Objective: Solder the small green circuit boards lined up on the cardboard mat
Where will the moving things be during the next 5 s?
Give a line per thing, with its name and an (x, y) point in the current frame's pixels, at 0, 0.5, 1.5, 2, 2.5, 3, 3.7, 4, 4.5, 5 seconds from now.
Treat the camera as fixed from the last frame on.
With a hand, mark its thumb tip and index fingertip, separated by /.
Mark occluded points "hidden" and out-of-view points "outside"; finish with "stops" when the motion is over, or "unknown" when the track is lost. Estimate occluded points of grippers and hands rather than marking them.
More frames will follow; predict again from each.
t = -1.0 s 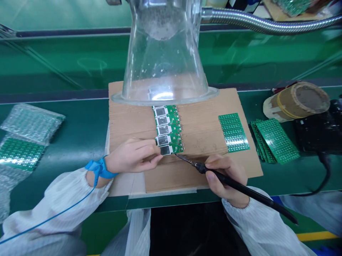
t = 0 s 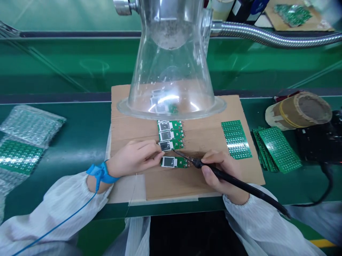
black soldering iron: (223, 175) (230, 174) (235, 155) (224, 156) (233, 154) (225, 157) (223, 156) (233, 153) (224, 158) (230, 155)
thin solder wire: (132, 181) (134, 182) (133, 170) (135, 167) stops
left hand: (163, 153)/(158, 156) (163, 153)/(159, 155) (166, 140)/(159, 141) (165, 140)/(157, 143) (165, 139)/(156, 142) (165, 141)/(159, 142) (165, 142)/(159, 143) (162, 139)/(164, 136) (166, 142)/(161, 142) (163, 140)/(158, 141)
right hand: (201, 164)/(204, 164) (207, 163)/(211, 163) (212, 143)/(213, 145) (202, 147)/(205, 150) (213, 145)/(213, 146) (203, 148)/(206, 150) (203, 147)/(205, 149) (214, 143)/(213, 144) (201, 148)/(204, 151) (213, 145)/(212, 146)

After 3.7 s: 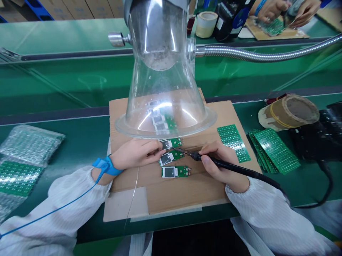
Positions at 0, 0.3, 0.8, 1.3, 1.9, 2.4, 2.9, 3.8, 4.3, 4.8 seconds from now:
black soldering iron: (221, 163) (230, 159) (221, 164) (228, 161) (226, 146) (217, 152) (224, 151) (225, 136) (226, 138) (229, 148)
thin solder wire: (137, 181) (135, 180) (136, 181) (136, 181) (136, 182) (139, 178) (139, 176) (131, 167) (135, 168) (136, 171)
small green circuit board with display: (170, 144) (170, 143) (171, 143) (170, 142) (174, 154) stops
small green circuit board with display: hidden hidden hidden hidden (169, 136) (169, 138) (169, 137) (172, 145) stops
left hand: (163, 152)/(158, 152) (160, 149)/(162, 146) (164, 151)/(160, 152) (162, 150)/(157, 151) (160, 139)/(153, 145) (161, 141)/(152, 147) (157, 137)/(159, 137) (155, 133)/(155, 132) (157, 131)/(153, 137) (157, 144)/(163, 141)
right hand: (201, 155)/(202, 156) (210, 150)/(210, 151) (199, 155)/(202, 158) (210, 152)/(209, 153) (207, 137)/(207, 143) (197, 144)/(199, 146) (202, 143)/(203, 144) (207, 124)/(206, 132) (206, 126)/(204, 132) (217, 137)/(214, 142)

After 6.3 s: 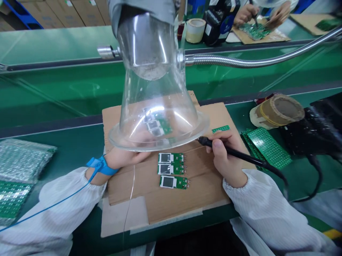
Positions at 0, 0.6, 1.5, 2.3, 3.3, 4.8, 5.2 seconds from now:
black soldering iron: (229, 150) outside (216, 144) (217, 143) (218, 142) (218, 137) (217, 140)
thin solder wire: (134, 179) (132, 193) (135, 180) (135, 178) (135, 178) (132, 179) (134, 182)
small green circuit board with display: hidden hidden (168, 141) (168, 140) (168, 140) (170, 149) (170, 149)
left hand: (152, 146)/(157, 143) (158, 150)/(162, 149) (155, 140)/(160, 134) (155, 141)/(159, 137) (155, 139)/(157, 139) (149, 130)/(157, 123) (152, 135)/(156, 133)
right hand: (213, 141)/(212, 140) (331, 134)/(323, 128) (190, 138)/(192, 141) (191, 136)/(193, 139) (193, 135)/(194, 138) (196, 130)/(197, 135) (193, 134)/(195, 138)

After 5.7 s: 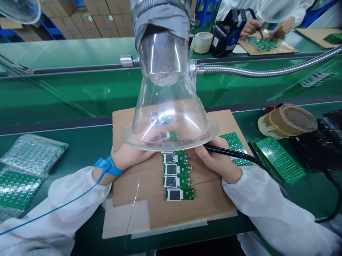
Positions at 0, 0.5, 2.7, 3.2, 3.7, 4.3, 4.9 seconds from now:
black soldering iron: (218, 149) (221, 148) hidden (235, 144) (219, 147) (225, 147) (232, 138)
thin solder wire: (138, 183) (139, 184) hidden (129, 175) (130, 176) (131, 175) (134, 174)
small green circuit board with display: (169, 135) (169, 135) (177, 154) stops
small green circuit board with display: hidden hidden (176, 137) (171, 131) (170, 132) (171, 132) (171, 144)
right hand: (194, 142)/(195, 145) (198, 141)/(199, 145) (239, 161)/(237, 148) (202, 139)/(206, 139) (194, 143)/(196, 142) (200, 140)/(201, 140) (209, 129)/(210, 134)

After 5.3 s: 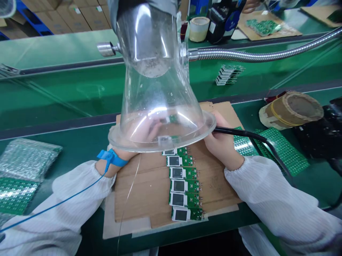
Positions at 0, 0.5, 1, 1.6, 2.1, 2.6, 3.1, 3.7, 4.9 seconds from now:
thin solder wire: (136, 173) (138, 173) (139, 175) hidden hidden (130, 201) stops
stack of small green circuit boards: hidden hidden hidden hidden hidden hidden (170, 128) (172, 130) (178, 134)
left hand: (160, 124)/(156, 128) (163, 126)/(160, 126) (163, 125)/(164, 122) unknown
right hand: (195, 123)/(200, 126) (192, 126)/(196, 126) (195, 125)/(198, 125) (254, 117)/(254, 115) outside outside (176, 128)/(174, 123) (182, 151)/(183, 140) (190, 185)/(197, 176)

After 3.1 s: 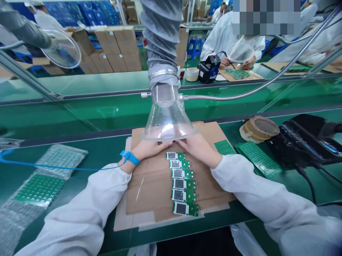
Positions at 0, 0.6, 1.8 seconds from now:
stack of small green circuit boards: (171, 140) (173, 142) (178, 145)
left hand: (171, 140)/(172, 133) (173, 146)/(173, 138) (177, 152)/(178, 139)
right hand: (176, 139)/(174, 136) (181, 157)/(182, 148) (187, 185)/(193, 178)

